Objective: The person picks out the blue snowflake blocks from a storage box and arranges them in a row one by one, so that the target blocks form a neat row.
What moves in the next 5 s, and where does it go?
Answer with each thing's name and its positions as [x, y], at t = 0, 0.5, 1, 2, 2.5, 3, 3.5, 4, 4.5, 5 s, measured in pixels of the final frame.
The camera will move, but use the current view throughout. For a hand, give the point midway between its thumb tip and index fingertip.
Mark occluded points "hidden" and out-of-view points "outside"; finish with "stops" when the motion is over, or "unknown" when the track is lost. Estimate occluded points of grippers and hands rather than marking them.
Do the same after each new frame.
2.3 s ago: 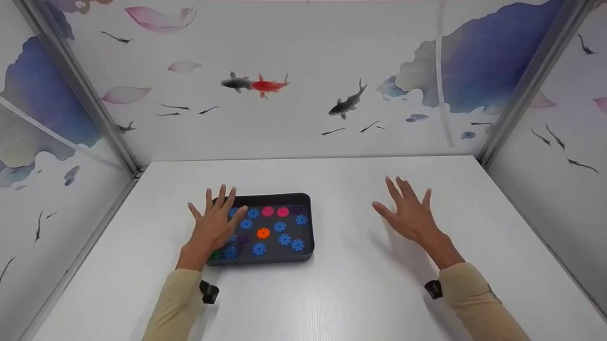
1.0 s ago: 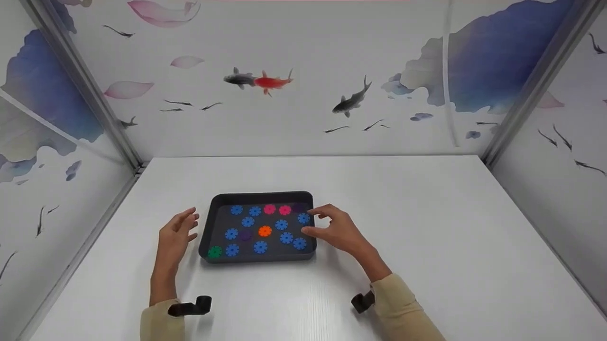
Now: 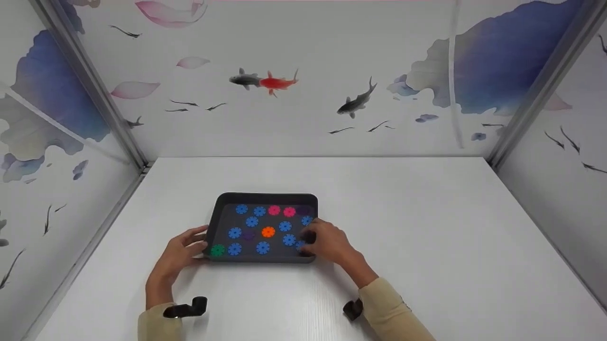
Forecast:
blue snowflake block: [301, 244] [301, 244] [300, 245] [301, 242] [303, 232] [330, 215] [347, 203] [343, 211] stops
right hand: [305, 242] [305, 244] [305, 246] [305, 242] [308, 233] [334, 219] [350, 206] [347, 212] [346, 208] [325, 200]

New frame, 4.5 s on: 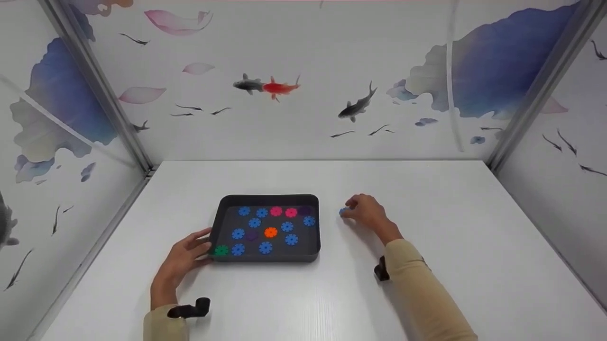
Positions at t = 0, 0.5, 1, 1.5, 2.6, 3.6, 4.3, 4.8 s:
blue snowflake block: [291, 240] [291, 240] [291, 240] [291, 240] [289, 240] [294, 228] [317, 209] [342, 207]
right hand: [347, 209] [327, 201] [301, 217] [295, 232] [294, 240] [299, 228] [324, 211] [346, 210]

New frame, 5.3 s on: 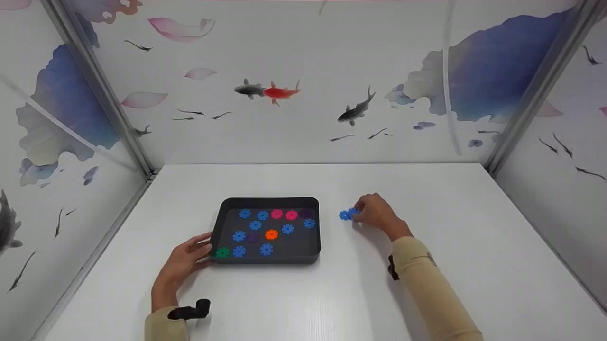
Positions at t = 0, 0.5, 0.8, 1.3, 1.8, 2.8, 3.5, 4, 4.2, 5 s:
blue snowflake block: [309, 224] [309, 224] [309, 224] [309, 224] [309, 224] [309, 224] [307, 225] [306, 218] [308, 210] [351, 198]
right hand: [358, 214] [361, 216] [358, 213] [331, 204] [311, 215] [311, 223] [310, 224] [310, 218] [312, 211] [353, 201]

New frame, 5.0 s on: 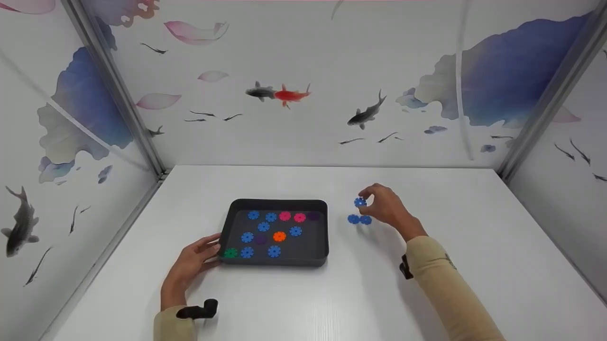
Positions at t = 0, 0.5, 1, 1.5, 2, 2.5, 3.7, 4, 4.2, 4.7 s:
blue snowflake block: [360, 202] [375, 214] [378, 220] stops
right hand: [363, 204] [377, 215] [379, 221] [382, 220] [367, 211] [321, 218] [301, 231] stops

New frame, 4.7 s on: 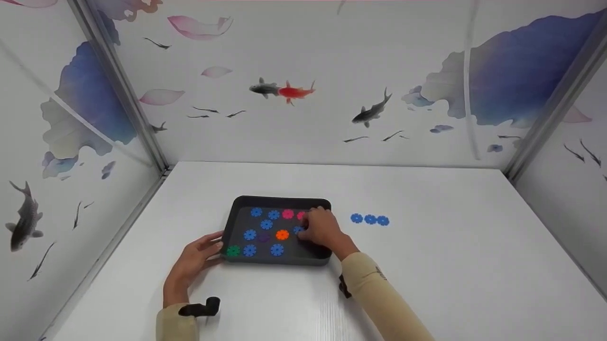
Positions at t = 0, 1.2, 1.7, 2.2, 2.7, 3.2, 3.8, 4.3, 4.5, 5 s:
blue snowflake block: [298, 230] [333, 203] [358, 208] [380, 210] [392, 215] [395, 220] stops
right hand: [306, 231] [338, 206] [361, 211] [383, 213] [395, 217] [399, 222] [389, 209] [349, 201] [332, 206] [300, 220]

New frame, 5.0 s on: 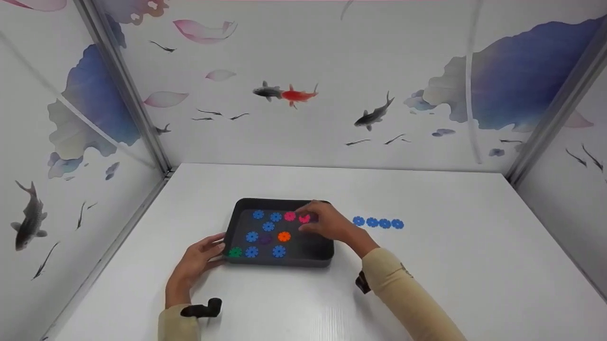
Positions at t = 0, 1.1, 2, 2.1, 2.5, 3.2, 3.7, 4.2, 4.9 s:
blue snowflake block: [279, 251] [279, 251] [278, 251] [279, 250] [281, 248] [302, 225] [327, 213] [353, 210] [387, 215]
right hand: [302, 222] [285, 247] [287, 250] [287, 249] [288, 247] [312, 226] [335, 216] [360, 215] [395, 219]

